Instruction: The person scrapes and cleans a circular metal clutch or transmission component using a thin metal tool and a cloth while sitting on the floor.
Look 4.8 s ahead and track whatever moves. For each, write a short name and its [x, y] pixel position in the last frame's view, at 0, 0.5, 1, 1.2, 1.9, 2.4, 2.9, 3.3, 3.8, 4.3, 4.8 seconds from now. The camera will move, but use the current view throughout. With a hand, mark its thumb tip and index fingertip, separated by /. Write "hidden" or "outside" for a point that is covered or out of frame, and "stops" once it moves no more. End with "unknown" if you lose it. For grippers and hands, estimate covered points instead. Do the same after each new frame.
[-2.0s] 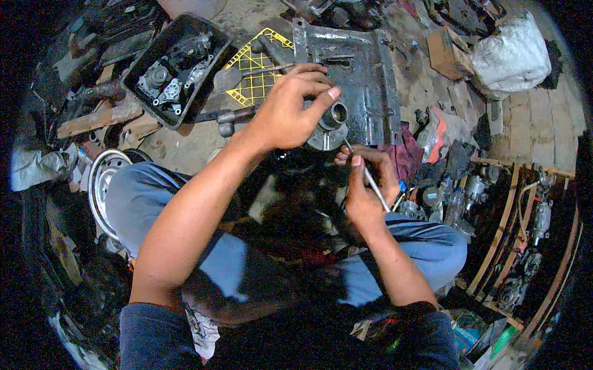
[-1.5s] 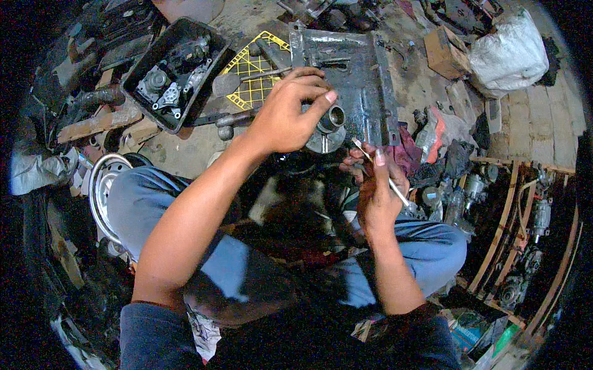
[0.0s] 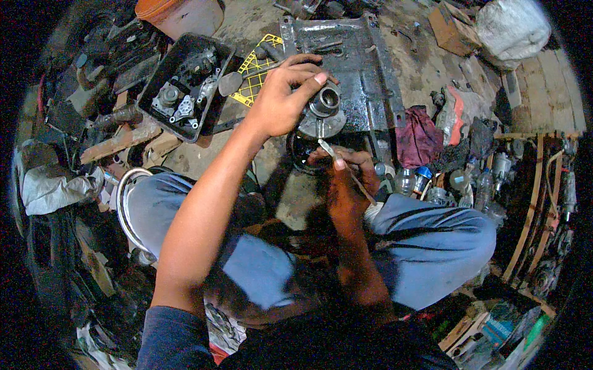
thin metal scraping tool: [347, 172] [361, 166] [352, 169] [351, 170] [353, 168] [359, 163] [349, 172] [349, 171] [354, 164] [360, 172] [359, 161]
right hand: [339, 158]/[339, 155] [351, 154]/[349, 146] [346, 153]/[345, 147] [342, 156]/[340, 150] [342, 153]/[341, 149] [351, 146]/[350, 141] [339, 153]/[343, 149] [337, 153]/[338, 148] [344, 146]/[342, 142] [352, 154]/[350, 152] [347, 143]/[345, 139]

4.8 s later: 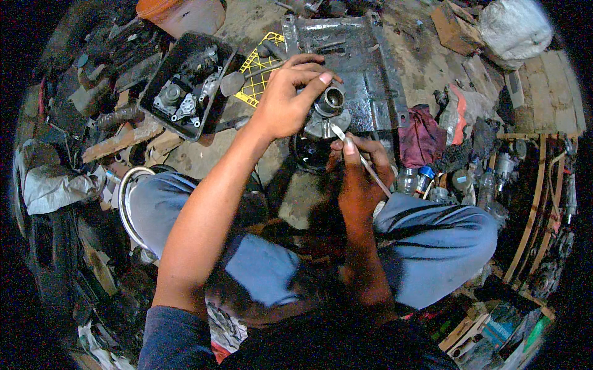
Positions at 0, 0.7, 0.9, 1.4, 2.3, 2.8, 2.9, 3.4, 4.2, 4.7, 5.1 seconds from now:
thin metal scraping tool: [361, 161] [364, 158] [363, 156] [365, 156] [357, 155] [366, 166] [367, 168] [389, 145] [376, 135] stops
right hand: [349, 143]/[347, 139] [353, 143]/[351, 139] [351, 140]/[351, 137] [356, 140]/[353, 138] [343, 137]/[343, 138] [349, 151]/[348, 151] [352, 153]/[352, 150] [365, 140]/[363, 132] [351, 130]/[350, 129] [353, 131]/[355, 130] [351, 133]/[349, 132]

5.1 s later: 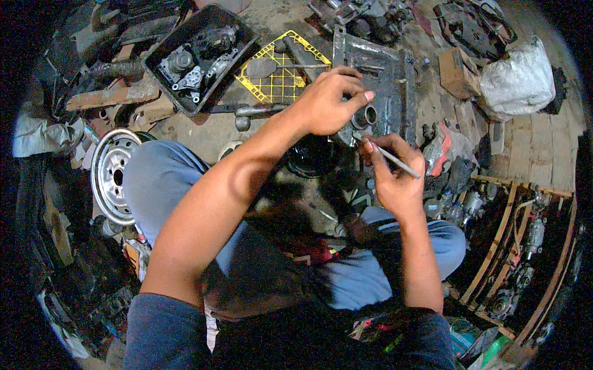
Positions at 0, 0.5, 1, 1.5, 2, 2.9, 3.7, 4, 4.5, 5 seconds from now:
thin metal scraping tool: [386, 154] [398, 151] [400, 145] [398, 138] [397, 136] [391, 166] [383, 160] [390, 148] [386, 155] [381, 159]
right hand: [370, 147]/[367, 145] [373, 144]/[368, 148] [376, 137]/[368, 138] [379, 127]/[371, 133] [378, 127]/[369, 134] [376, 153]/[371, 143] [369, 150]/[365, 144] [372, 136]/[364, 141] [371, 140]/[361, 141] [367, 145]/[360, 145]

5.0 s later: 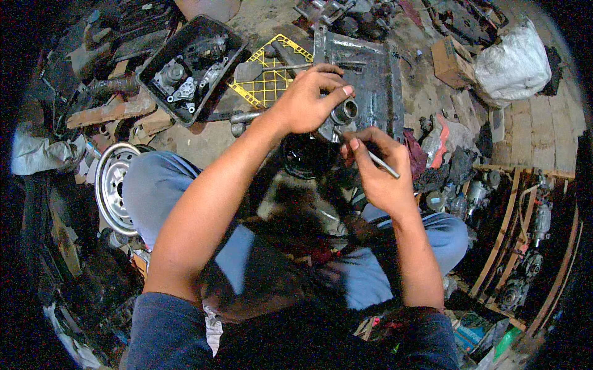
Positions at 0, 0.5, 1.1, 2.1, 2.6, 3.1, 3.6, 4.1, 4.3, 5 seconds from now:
thin metal scraping tool: [369, 154] [369, 158] [377, 149] [385, 143] [383, 140] [381, 146] [378, 141] [359, 148] [372, 147] [359, 151]
left hand: [349, 92]/[346, 90] [350, 92]/[346, 93] [351, 96]/[346, 94] [352, 96]/[350, 95] [352, 96]/[349, 94] [349, 94]/[348, 94] [323, 67]/[346, 98] [320, 63]/[343, 100] stops
right hand: [353, 141]/[346, 142] [353, 147]/[348, 153] [363, 134]/[354, 138] [365, 130]/[358, 139] [363, 129]/[356, 136] [360, 135]/[352, 142] [356, 131]/[349, 138] [339, 140]/[335, 149] [351, 135]/[345, 137] [343, 134]/[336, 132]

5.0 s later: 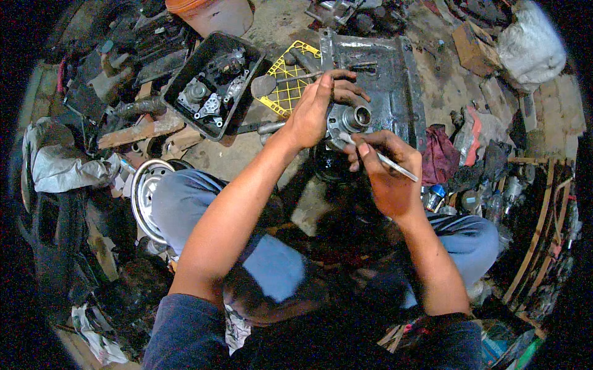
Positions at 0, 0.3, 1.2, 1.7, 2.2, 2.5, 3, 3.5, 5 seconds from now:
circular metal flanged component: [348, 125] [350, 125] [390, 128] [392, 132] [398, 130] stops
thin metal scraping tool: [378, 157] [393, 158] [388, 197] [394, 197] [387, 193] [385, 190] [386, 190] [391, 196] [391, 190]
left hand: [325, 72]/[360, 105] [324, 67]/[363, 104] [388, 113]/[385, 100] [374, 152]/[403, 105] [369, 140]/[406, 110] [372, 141]/[407, 109] [374, 142]/[406, 108] stops
right hand: [361, 141]/[353, 140] [376, 144]/[369, 142] [382, 183]/[387, 176] [387, 186]/[396, 177] [385, 184]/[391, 178] [385, 180]/[389, 172] [383, 183]/[387, 172] [390, 185]/[395, 176] [392, 171]/[393, 162]

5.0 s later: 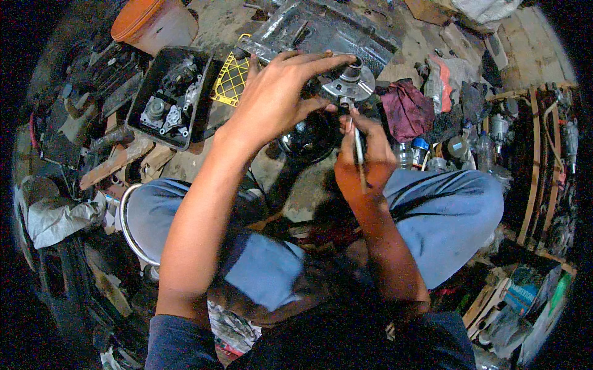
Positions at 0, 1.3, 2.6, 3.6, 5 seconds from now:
thin metal scraping tool: [358, 148] [384, 151] [409, 71] [415, 94] [424, 90]
left hand: [326, 105]/[348, 58] [319, 106]/[339, 58] [342, 74]/[340, 60] [333, 42]/[339, 63] [351, 54]/[352, 58]
right hand: [354, 128]/[352, 118] [371, 121]/[377, 113] [384, 66]/[383, 74] [374, 94]/[377, 83] [382, 94]/[386, 89]

